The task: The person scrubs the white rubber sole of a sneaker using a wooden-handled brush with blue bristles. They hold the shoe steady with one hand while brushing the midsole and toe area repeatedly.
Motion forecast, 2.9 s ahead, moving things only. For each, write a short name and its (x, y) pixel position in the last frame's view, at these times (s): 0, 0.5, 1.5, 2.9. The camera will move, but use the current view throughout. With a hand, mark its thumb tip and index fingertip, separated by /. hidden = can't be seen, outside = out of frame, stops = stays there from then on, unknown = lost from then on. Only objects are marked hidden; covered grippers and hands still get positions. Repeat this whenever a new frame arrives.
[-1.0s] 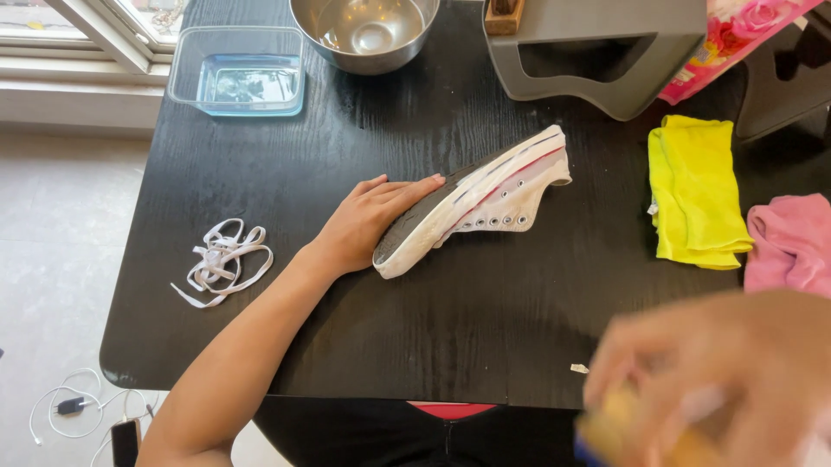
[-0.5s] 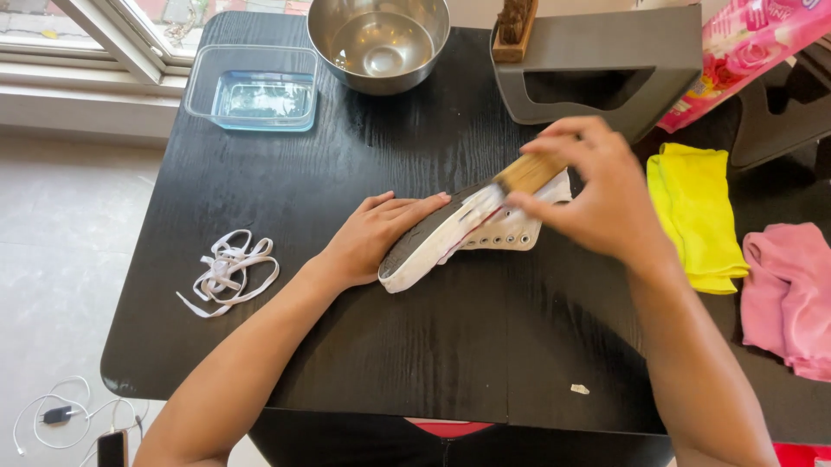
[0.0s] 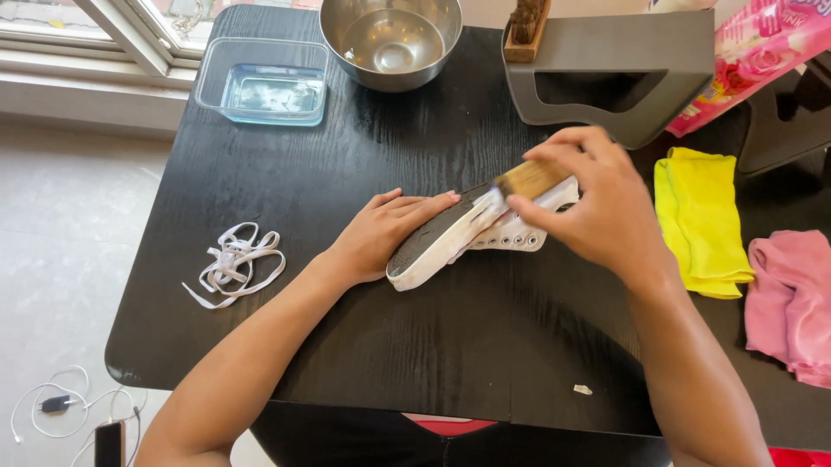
wooden brush with blue bristles: (531, 179) (502, 200) (517, 203) (523, 180)
right hand: (513, 204)/(528, 163) (498, 224)/(506, 181) (510, 232)/(514, 187) (507, 222)/(522, 150)

